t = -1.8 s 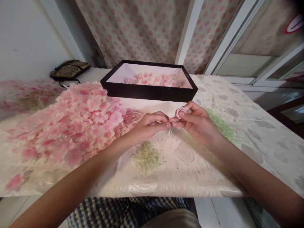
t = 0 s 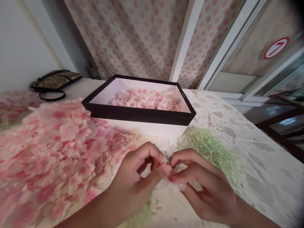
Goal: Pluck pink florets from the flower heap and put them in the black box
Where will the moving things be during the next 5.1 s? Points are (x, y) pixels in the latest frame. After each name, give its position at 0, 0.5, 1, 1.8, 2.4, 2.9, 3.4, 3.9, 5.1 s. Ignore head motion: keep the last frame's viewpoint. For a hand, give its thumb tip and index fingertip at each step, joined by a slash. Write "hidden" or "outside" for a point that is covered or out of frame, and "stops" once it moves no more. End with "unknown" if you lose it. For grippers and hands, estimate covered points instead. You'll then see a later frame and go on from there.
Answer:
pink floret sprig with thin stem: (170, 172) (168, 170) (169, 172) (167, 169) (164, 162) (157, 159) (165, 151) (165, 151) hidden
pink and white floret: hidden hidden hidden hidden hidden hidden hidden (132, 149) (154, 146)
left hand: (169, 164)/(161, 169) (162, 166)/(165, 172) (168, 166)/(162, 171) (168, 158)/(163, 149) (157, 144)/(153, 156) (155, 149)/(154, 158) (138, 134)/(142, 134) (126, 152)/(138, 143) (153, 148)/(152, 133)
right hand: (182, 180)/(175, 188) (179, 181)/(169, 180) (176, 182)/(171, 185) (172, 170)/(174, 172) (172, 161)/(167, 164) (170, 165)/(163, 165) (163, 188)/(163, 193) (167, 169)/(159, 178) (173, 149)/(174, 152)

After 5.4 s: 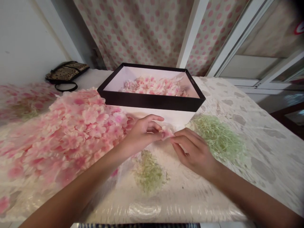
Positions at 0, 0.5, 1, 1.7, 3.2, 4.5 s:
pink and white floret: (166, 133) (168, 137) (166, 137) (170, 137) (185, 125) (184, 143)
left hand: (167, 135)/(165, 122) (172, 136)/(170, 127) (166, 136)/(165, 123) (171, 136)/(168, 120) (168, 133)/(172, 136) (172, 136)/(173, 137)
right hand: (176, 142)/(171, 146) (172, 144)/(166, 146) (169, 147)/(166, 151) (172, 141)/(175, 140) (189, 125)/(187, 123) (184, 144)/(185, 146)

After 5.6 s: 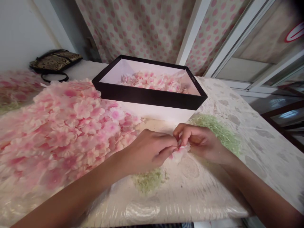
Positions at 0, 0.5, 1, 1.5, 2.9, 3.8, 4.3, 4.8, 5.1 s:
pink floret sprig with thin stem: (177, 154) (172, 135) stops
pale pink five-petal floret: hidden hidden hidden hidden (173, 133) (181, 143) (170, 144) stops
left hand: (173, 147)/(173, 155) (162, 133)/(179, 135) (133, 118)/(137, 117) (149, 118)/(149, 123) (162, 134)/(163, 131) (159, 142)/(168, 145) (167, 139)/(167, 133) (169, 142)/(167, 134) (169, 143)/(168, 134)
right hand: (178, 146)/(185, 148) (168, 175)/(168, 177) (174, 173)/(173, 179) (171, 165)/(171, 173) (176, 138)/(175, 125) (178, 141)/(184, 141) (172, 144)/(170, 143) (171, 141)/(175, 130) (171, 144)/(174, 129)

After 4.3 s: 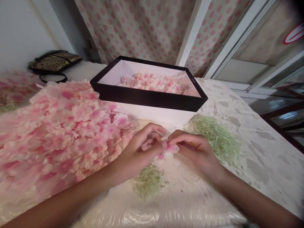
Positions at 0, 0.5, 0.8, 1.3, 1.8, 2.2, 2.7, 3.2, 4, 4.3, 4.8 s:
pale pink five-petal floret: (170, 148) (168, 147) (169, 147) (169, 147) (169, 146) (159, 130) (160, 134) (165, 145) (171, 151) (186, 131) (173, 138)
left hand: (167, 141)/(167, 136) (169, 145)/(167, 136) (168, 146)/(168, 136) (171, 146)/(167, 136) (169, 150)/(166, 152) (160, 132)/(158, 137) (161, 135)/(160, 140) (165, 147)/(164, 152) (164, 153)/(170, 157) (151, 133)/(157, 133) (153, 148)/(166, 144)
right hand: (172, 147)/(170, 146) (171, 144)/(175, 133) (171, 147)/(174, 132) (170, 145)/(175, 130) (172, 144)/(177, 128) (172, 169)/(169, 175) (171, 165)/(168, 170) (173, 152)/(170, 154) (169, 151)/(173, 152) (185, 133)/(186, 131) (176, 137)/(170, 138)

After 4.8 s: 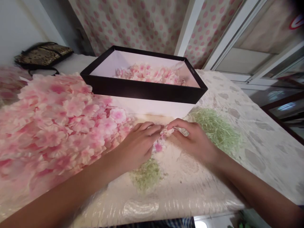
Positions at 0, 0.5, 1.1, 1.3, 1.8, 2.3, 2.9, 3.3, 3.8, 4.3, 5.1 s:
pink floret sprig with thin stem: (165, 132) (175, 134) (171, 131) (171, 132) (161, 146) (158, 135) (170, 135) (169, 135) (165, 146) (167, 146) (168, 145)
pale pink five-petal floret: (171, 131) (180, 123) (177, 131) (176, 133) (173, 141) (187, 125) (179, 145) (178, 146) (183, 157) (181, 158) (181, 160)
left hand: (151, 142)/(164, 137) (156, 128)/(164, 125) (164, 143)/(169, 140) (161, 142)/(167, 144) (149, 143)/(162, 140) (157, 135)/(160, 137) (168, 140)/(167, 145) (171, 146)/(169, 153) (174, 158)/(171, 163) (174, 158)/(171, 165) (168, 155)/(168, 160)
right hand: (174, 130)/(168, 131) (178, 121)/(180, 121) (175, 122)/(177, 123) (176, 123)/(179, 125) (170, 141)/(171, 140) (185, 127)/(186, 123) (179, 145)/(179, 145) (179, 142)/(178, 144) (184, 161)/(180, 162) (179, 156)/(179, 163) (183, 157)/(179, 164)

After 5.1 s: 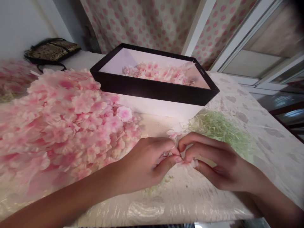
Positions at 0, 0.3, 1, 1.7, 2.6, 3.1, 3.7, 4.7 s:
pink floret sprig with thin stem: (178, 147) (178, 147) (178, 148) (177, 145) (217, 4) hidden hidden hidden
pale pink five-petal floret: (190, 163) (191, 163) (191, 164) (188, 153) hidden hidden hidden hidden
small floret with deep pink center: (165, 151) (165, 151) (165, 151) (165, 151) (165, 151) (165, 151) (166, 144) (173, 147)
left hand: (177, 157)/(176, 162) (178, 159)/(178, 165) (178, 159)/(175, 167) (181, 148)/(178, 156) (155, 115)/(163, 140) (156, 117)/(159, 131) (153, 126)/(159, 119) (174, 142)/(171, 128)
right hand: (192, 160)/(189, 168) (192, 161)/(189, 170) (189, 162)/(186, 170) (188, 154)/(190, 156) (261, 83)/(229, 60) (204, 132)/(194, 129) (165, 141)/(162, 128) (173, 142)/(170, 122)

